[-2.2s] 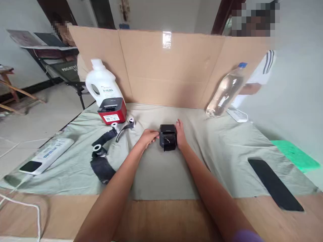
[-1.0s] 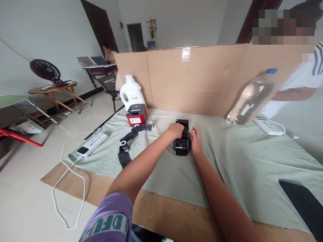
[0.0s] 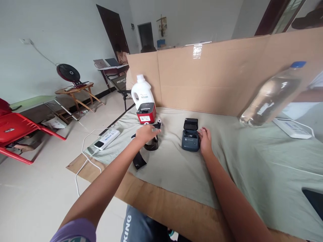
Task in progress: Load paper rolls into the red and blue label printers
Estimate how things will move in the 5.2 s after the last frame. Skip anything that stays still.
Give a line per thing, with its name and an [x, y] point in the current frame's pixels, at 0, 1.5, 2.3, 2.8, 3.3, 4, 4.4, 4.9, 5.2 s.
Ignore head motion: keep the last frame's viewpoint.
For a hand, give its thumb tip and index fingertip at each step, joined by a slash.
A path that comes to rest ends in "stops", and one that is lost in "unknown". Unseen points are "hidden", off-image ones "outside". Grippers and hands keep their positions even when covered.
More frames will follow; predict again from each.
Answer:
black paper roll with white core: hidden [189, 137] [182, 138] [181, 133] [187, 136] [187, 142] hidden hidden hidden
left hand: [160, 130]/[155, 131] [188, 140]/[184, 134] [185, 140]/[184, 129] [185, 140]/[176, 129] [192, 146]/[189, 137] [192, 146]/[189, 147] [190, 145]/[187, 146] [180, 142]/[184, 134] [179, 144]/[186, 134]
right hand: [203, 129]/[202, 128] [189, 126]/[184, 125] [185, 135]/[184, 125] [187, 132]/[184, 130] [193, 130]/[189, 129] [193, 129]/[192, 127] [191, 136]/[193, 129] stops

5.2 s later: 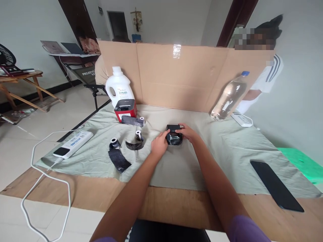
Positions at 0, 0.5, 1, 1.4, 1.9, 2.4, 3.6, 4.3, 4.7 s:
left hand: [164, 140]/[170, 130] [164, 139]/[170, 130] [164, 137]/[167, 127] [170, 138]/[173, 135] [170, 138]/[174, 135] [165, 136]/[169, 129] [173, 143]/[166, 126] stops

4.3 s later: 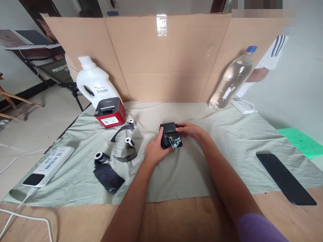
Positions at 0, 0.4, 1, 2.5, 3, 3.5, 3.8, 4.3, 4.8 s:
blue label printer: [170, 135] [170, 134] [170, 134] [179, 130] [233, 118] stops
red label printer: [111, 113] [111, 113] [111, 113] [111, 113] [111, 113] [111, 113] [111, 113] [109, 111] [118, 95]
left hand: [172, 145]/[161, 127] [171, 146]/[161, 126] [172, 146]/[166, 131] [172, 148]/[166, 132] [172, 146]/[168, 136] [162, 135]/[161, 139] [99, 112]/[98, 111] [98, 112]/[101, 110] [93, 99]/[97, 91]
right hand: [175, 130]/[172, 126] [174, 130]/[172, 127] [172, 130]/[172, 128] [176, 136]/[182, 127] [228, 122]/[236, 117] [206, 126]/[219, 119] [138, 120]/[138, 117] [114, 121]/[123, 115] [118, 113]/[132, 80]

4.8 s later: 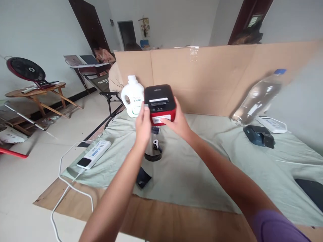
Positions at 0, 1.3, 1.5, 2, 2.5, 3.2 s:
red label printer: [160, 106] [199, 142] stops
left hand: [146, 107]/[144, 101] [190, 146]/[186, 136] [189, 146]/[188, 141] [189, 145]/[187, 143] [189, 146]/[189, 141] [190, 146]/[189, 140]
right hand: [159, 119]/[172, 95] [198, 154]/[210, 137] [198, 155]/[209, 138] [198, 155]/[207, 139] [202, 152]/[208, 138] [206, 131]/[201, 130]

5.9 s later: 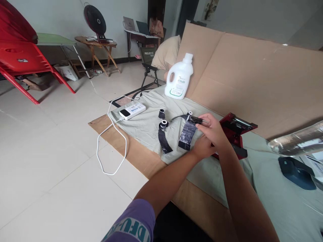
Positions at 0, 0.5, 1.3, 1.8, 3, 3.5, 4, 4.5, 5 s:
black paper roll with white core: [194, 122] [236, 144] [237, 145] [237, 140] [269, 149] [263, 148] [268, 149] [267, 147] [260, 141]
left hand: [221, 146]/[221, 138] [211, 126]/[216, 125] [230, 151]/[234, 134] [222, 147]/[237, 131] [257, 147]/[245, 145] [255, 147]/[241, 144] [256, 149]/[258, 138] [263, 141]/[261, 140] [254, 137]/[252, 131]
right hand: [196, 125]/[198, 119] [244, 146]/[235, 136] [239, 144]/[232, 140] [229, 144]/[233, 141] [274, 145]/[263, 144] [267, 139]/[257, 138] [275, 143]/[263, 137] [272, 144]/[259, 140] [274, 140]/[264, 144]

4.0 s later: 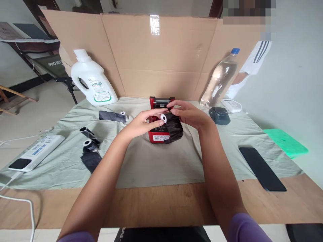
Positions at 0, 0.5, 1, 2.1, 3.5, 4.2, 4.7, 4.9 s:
black paper roll with white core: [169, 119] [165, 118] [162, 115] [133, 113] [149, 115] [159, 120] [163, 128] [164, 129]
left hand: [165, 123]/[168, 111] [162, 114]/[167, 112] [160, 112]/[161, 107] [138, 113]/[138, 105] [145, 108]/[147, 101] [152, 119]/[156, 115] [158, 139]/[163, 130] [161, 143]/[166, 131]
right hand: [170, 111]/[168, 109] [167, 113]/[165, 114] [168, 109]/[172, 114] [171, 109]/[174, 109] [159, 112]/[161, 114] [164, 117]/[159, 117] [165, 118]/[163, 118] [171, 108]/[171, 105]

